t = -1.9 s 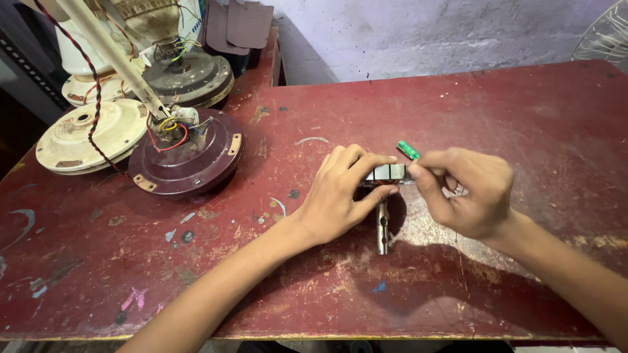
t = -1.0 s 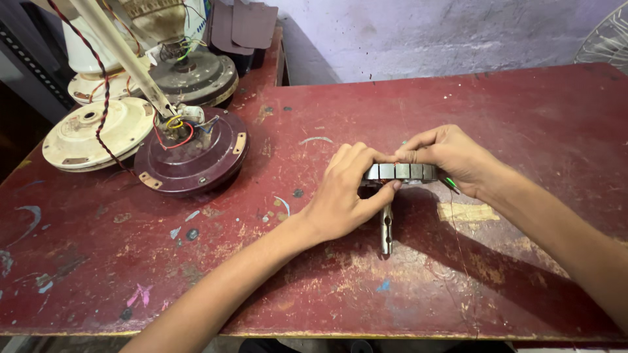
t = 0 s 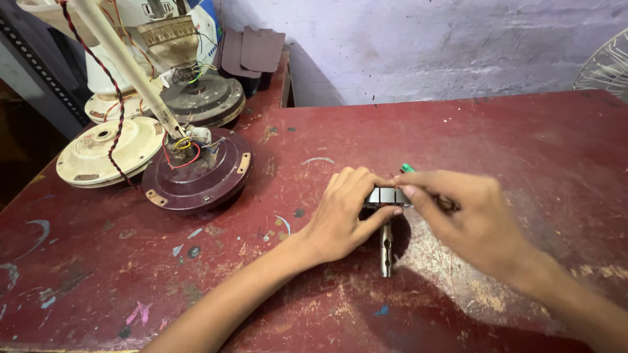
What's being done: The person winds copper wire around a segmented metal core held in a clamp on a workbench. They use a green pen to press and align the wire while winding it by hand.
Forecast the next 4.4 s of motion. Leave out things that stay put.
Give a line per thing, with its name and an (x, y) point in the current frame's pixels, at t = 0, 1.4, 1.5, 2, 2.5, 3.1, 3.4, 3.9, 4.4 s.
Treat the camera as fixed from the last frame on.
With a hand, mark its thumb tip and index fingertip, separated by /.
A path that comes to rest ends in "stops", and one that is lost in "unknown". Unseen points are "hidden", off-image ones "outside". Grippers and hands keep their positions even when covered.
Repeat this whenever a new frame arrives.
thin copper wire: (459, 275) hidden hidden (436, 299) (443, 298) (438, 292) stops
left hand: (398, 213)/(390, 185) (377, 196)/(389, 185) (378, 196)/(390, 185) (386, 211)/(389, 185) (392, 211)/(393, 186) (388, 214)/(389, 186) stops
right hand: (411, 196)/(399, 180) (386, 229)/(385, 224) (389, 227)/(387, 223) (393, 233)/(402, 239) (392, 243)/(403, 246) (400, 214)/(409, 177) (395, 209)/(400, 182) (392, 208)/(396, 184) (392, 210)/(394, 184)

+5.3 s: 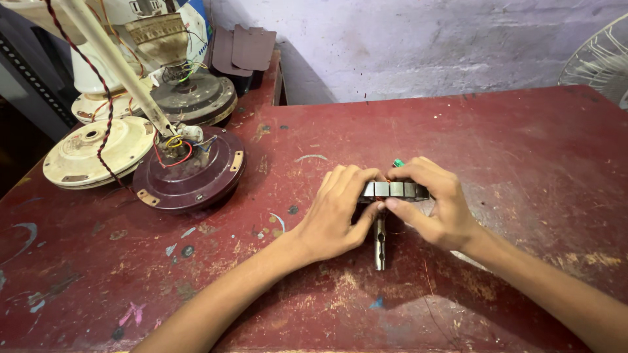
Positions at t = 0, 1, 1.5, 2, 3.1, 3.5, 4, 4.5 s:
right hand: (391, 204)/(389, 180) (396, 207)/(398, 185) (403, 209)/(397, 180) (401, 213)/(392, 183) (401, 208)/(395, 194) (401, 207)/(395, 195) (391, 207)/(394, 197) (426, 207)/(413, 156)

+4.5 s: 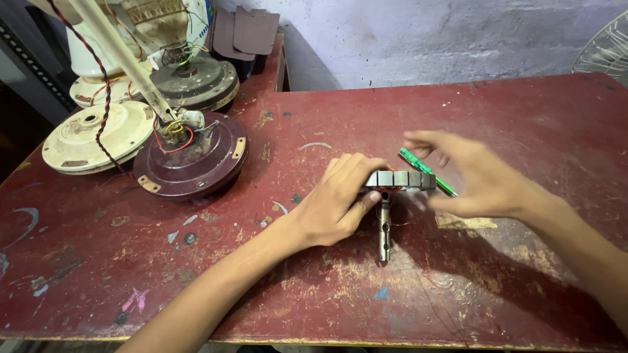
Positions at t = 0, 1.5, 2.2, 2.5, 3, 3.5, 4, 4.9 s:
thin copper wire: (428, 270) (451, 285) (458, 265) (460, 256) (459, 241) (451, 238) (447, 246) (447, 277)
left hand: (376, 196)/(386, 170) (389, 203)/(386, 167) (395, 199)/(385, 170) (393, 197)/(383, 171) (395, 195)/(383, 173) (393, 196)/(374, 176) (393, 197)/(390, 171) (390, 196)/(386, 151)
right hand: (432, 198)/(419, 145) (396, 229)/(412, 242) (430, 196)/(428, 197) (427, 183)/(424, 179) (416, 169)/(411, 164) (401, 165)/(395, 167) (405, 166)/(402, 169) (391, 179)/(386, 165)

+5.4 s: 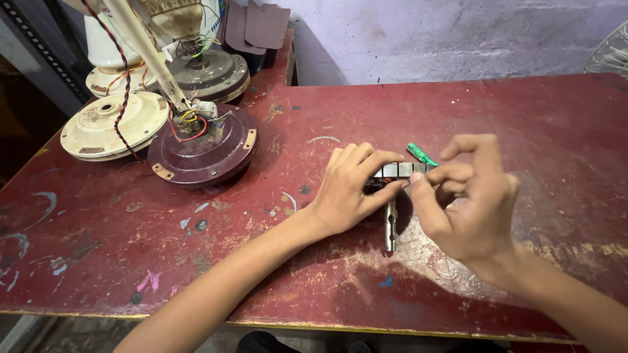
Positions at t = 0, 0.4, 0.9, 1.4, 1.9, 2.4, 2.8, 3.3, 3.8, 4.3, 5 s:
thin copper wire: (453, 270) (443, 271) (443, 274) (443, 274) (443, 275) (438, 272) (431, 264) stops
left hand: (401, 189)/(400, 161) (383, 189)/(398, 151) (381, 173)/(399, 145) (383, 175)/(395, 157) (386, 179)/(399, 163) (392, 185)/(397, 163) (393, 188)/(398, 162) (392, 187)/(400, 161) (390, 188)/(396, 162) (386, 191)/(398, 138) (387, 195)/(398, 147)
right hand: (432, 170)/(445, 158) (400, 184)/(413, 189) (390, 197)/(397, 201) (393, 199)/(398, 206) (401, 219)/(398, 216) (389, 213)/(399, 204) (415, 187)/(417, 142) (414, 184)/(405, 159) (413, 186)/(413, 167) (394, 190)/(399, 161) (389, 191)/(400, 158)

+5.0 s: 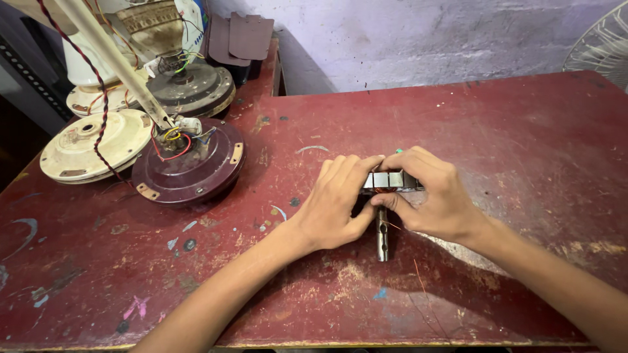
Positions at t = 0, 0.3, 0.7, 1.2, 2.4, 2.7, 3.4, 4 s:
left hand: (373, 205)/(380, 157) (370, 204)/(380, 159) (370, 203)/(377, 170) (371, 204)/(375, 168) (369, 205)/(374, 174) (377, 201)/(373, 158) (382, 193)/(382, 170) (384, 195)/(383, 170)
right hand: (375, 200)/(385, 167) (374, 199)/(385, 169) (373, 197)/(390, 171) (373, 196)/(388, 162) (384, 195)/(388, 172) (385, 198)/(388, 162) (447, 215)/(463, 189) (483, 278)/(500, 257)

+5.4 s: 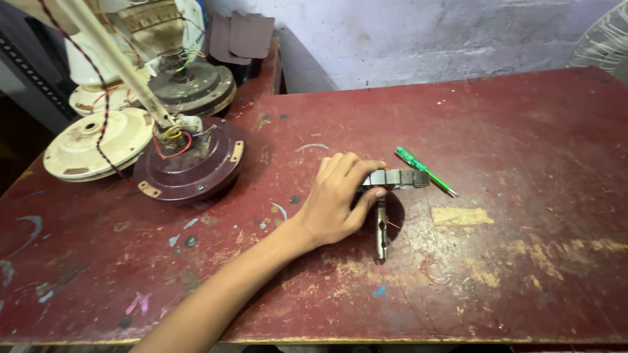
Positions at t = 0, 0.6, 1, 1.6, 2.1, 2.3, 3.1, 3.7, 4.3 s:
thin copper wire: (410, 260) (410, 260) (410, 260) (410, 260) (417, 271) (414, 268) (425, 263) (476, 270) (525, 206)
left hand: (382, 192)/(382, 166) (373, 188)/(369, 162) (372, 190)/(368, 164) (368, 190)/(373, 166) (375, 195)/(375, 164) (375, 195)/(373, 167) (386, 197)/(380, 165) (384, 191)/(380, 167) (388, 188)/(382, 162)
right hand: (484, 250)/(503, 223) (388, 195)/(392, 164) (377, 185)/(384, 164) (424, 189)/(425, 175) (407, 213)/(419, 212) (398, 225)/(422, 218) (426, 217)/(424, 232) (465, 207)/(423, 219) (428, 144)/(441, 126)

